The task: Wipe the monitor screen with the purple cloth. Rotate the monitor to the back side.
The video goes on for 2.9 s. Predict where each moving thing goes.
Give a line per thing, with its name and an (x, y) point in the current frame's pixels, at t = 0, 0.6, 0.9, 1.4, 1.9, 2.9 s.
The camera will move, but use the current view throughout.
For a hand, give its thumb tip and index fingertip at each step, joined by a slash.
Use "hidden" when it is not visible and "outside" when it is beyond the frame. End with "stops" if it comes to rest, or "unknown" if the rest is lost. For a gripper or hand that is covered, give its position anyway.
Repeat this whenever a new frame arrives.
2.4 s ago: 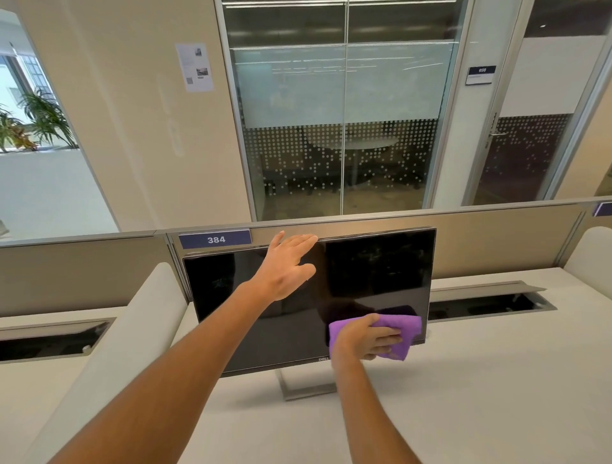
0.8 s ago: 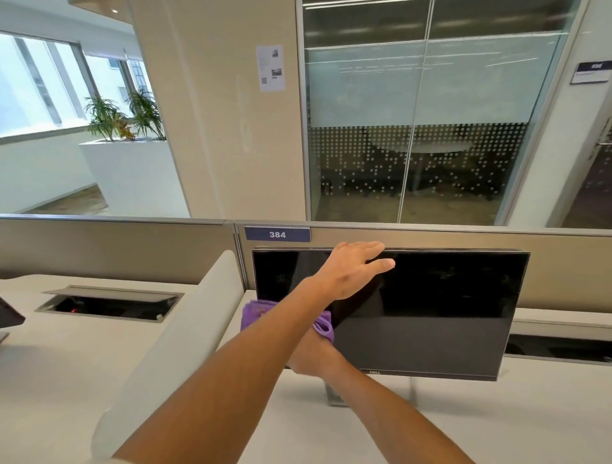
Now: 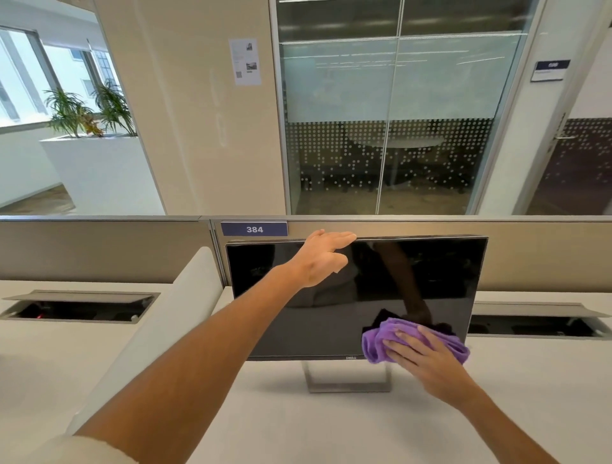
purple cloth: (413, 342) (407, 275) (361, 299) (345, 359) (358, 408) (342, 438)
left hand: (342, 264)/(355, 238) (341, 263)/(357, 236) (343, 260)/(355, 237) (342, 268)/(354, 237) (324, 328)/(334, 289) (266, 438)/(254, 420)
right hand: (425, 370)/(391, 343) (378, 282)/(398, 259) (339, 317)/(340, 286) (338, 405)/(325, 346) (362, 386)/(352, 381) (352, 406)/(356, 394)

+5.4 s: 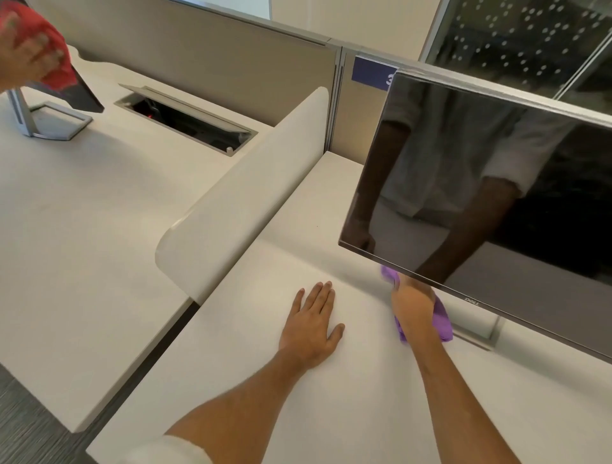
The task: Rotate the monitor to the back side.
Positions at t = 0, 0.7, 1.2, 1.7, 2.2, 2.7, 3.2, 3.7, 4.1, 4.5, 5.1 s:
purple cloth: (419, 308) (484, 365) (426, 343) (482, 383) (473, 371) (524, 363) (502, 371) (441, 348) (449, 349) (514, 379) outside
right hand: (399, 284)/(396, 275) (461, 357)/(465, 320) (402, 324)/(412, 288) (450, 364)/(455, 329) (448, 348)/(448, 311) (507, 330)/(511, 335) (486, 334)/(487, 328) (421, 315)/(426, 300) (432, 332)/(425, 298) (485, 376)/(487, 336) (534, 453)/(573, 429)

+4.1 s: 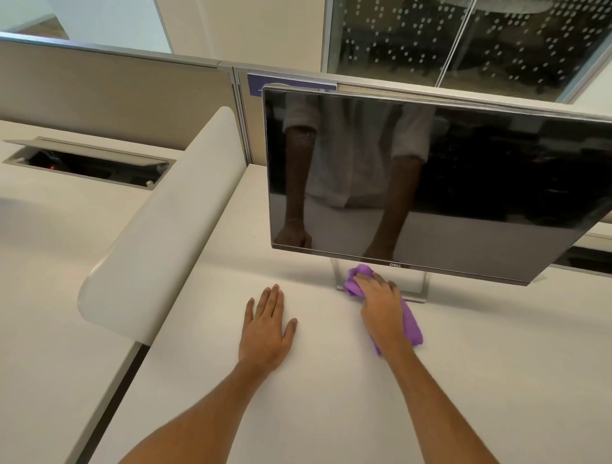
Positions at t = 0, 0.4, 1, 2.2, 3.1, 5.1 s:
purple cloth: (384, 311) (441, 319) (499, 399) (518, 426) stops
Dell monitor with silver stand: (423, 189) (423, 189) (423, 189) (423, 201) (428, 196) (413, 211)
left hand: (291, 317)/(277, 291) (291, 317)/(277, 290) (291, 319)/(277, 292) (285, 275)/(272, 241) (318, 181)/(305, 144) unknown
right hand: (375, 301)/(362, 274) (425, 325)/(419, 291) (470, 374)/(493, 344) (517, 109)/(511, 105) (517, 107)/(508, 123) (466, 105)/(479, 101)

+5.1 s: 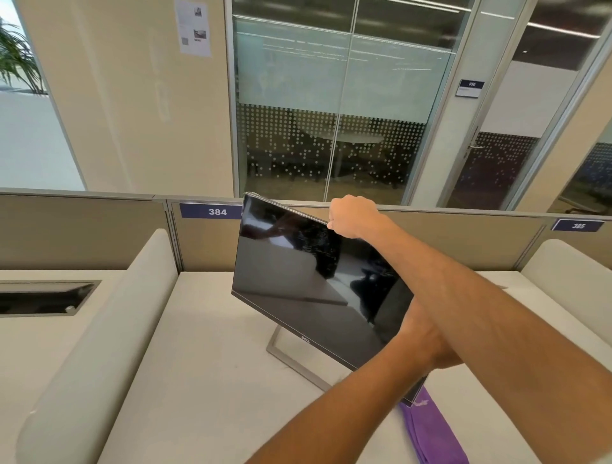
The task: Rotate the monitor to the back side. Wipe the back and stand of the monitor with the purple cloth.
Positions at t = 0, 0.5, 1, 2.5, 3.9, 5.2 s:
purple cloth: (435, 435) (435, 435) (435, 435) (435, 435) (435, 435) (305, 259)
Dell monitor with silver stand: (325, 287) (322, 289) (331, 303) (283, 306) (307, 288) (305, 286)
right hand: (330, 221)/(337, 218) (334, 221)/(336, 217) (333, 222)/(327, 211) (312, 246)/(315, 240) (392, 339)/(396, 317) (295, 260)/(296, 232)

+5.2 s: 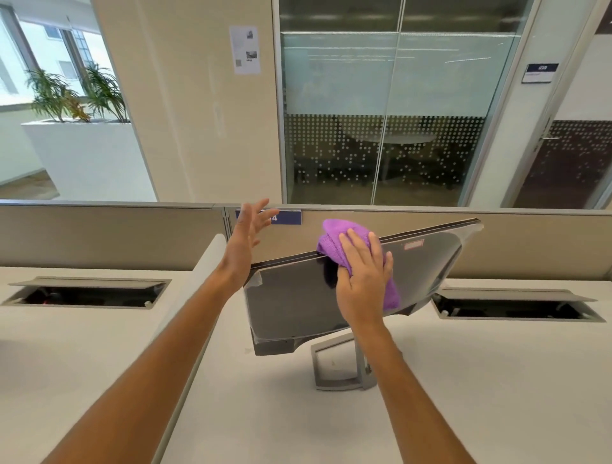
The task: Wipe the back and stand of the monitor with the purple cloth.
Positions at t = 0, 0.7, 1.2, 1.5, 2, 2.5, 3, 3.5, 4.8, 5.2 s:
purple cloth: (356, 260) (363, 260) (297, 283) (359, 267) (342, 274) (299, 281) (343, 273) (369, 259) (391, 247) (393, 236)
left hand: (246, 204)/(271, 198) (231, 200)/(231, 186) (244, 204)/(234, 191) (262, 214)/(247, 191) (269, 218)/(258, 195) (258, 216)/(249, 198) (267, 219)/(253, 198) (315, 231)/(314, 205) (370, 248)/(373, 230) (371, 259)/(373, 238)
right hand: (344, 262)/(345, 235) (351, 267)/(346, 232) (274, 277)/(271, 247) (362, 267)/(351, 233) (327, 282)/(336, 240) (284, 286)/(279, 248) (321, 283)/(322, 240) (360, 272)/(356, 235) (360, 274)/(381, 245) (368, 259)/(381, 230)

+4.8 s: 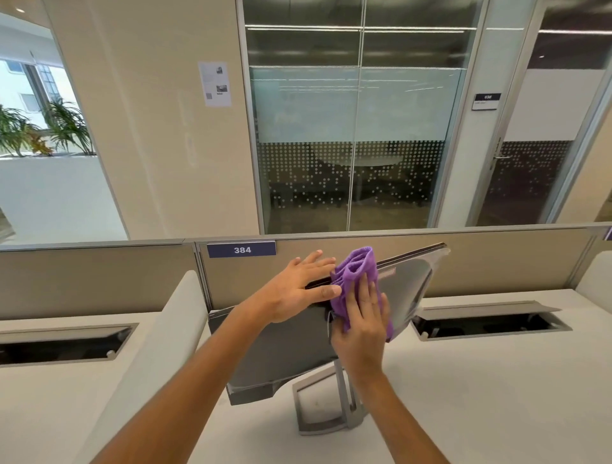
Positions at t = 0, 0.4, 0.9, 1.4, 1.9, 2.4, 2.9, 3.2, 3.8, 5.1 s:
purple cloth: (359, 289) (364, 284) (429, 270) (418, 271) (411, 311) (422, 288) (416, 304) (405, 330) (377, 349) (374, 346)
right hand: (335, 309)/(353, 278) (342, 292)/(353, 262) (428, 248)/(432, 235) (421, 250)/(427, 235) (432, 287)/(421, 287) (442, 264)/(428, 263) (433, 280)/(423, 279) (418, 304)/(412, 307) (395, 335)/(385, 329) (385, 335)/(380, 330)

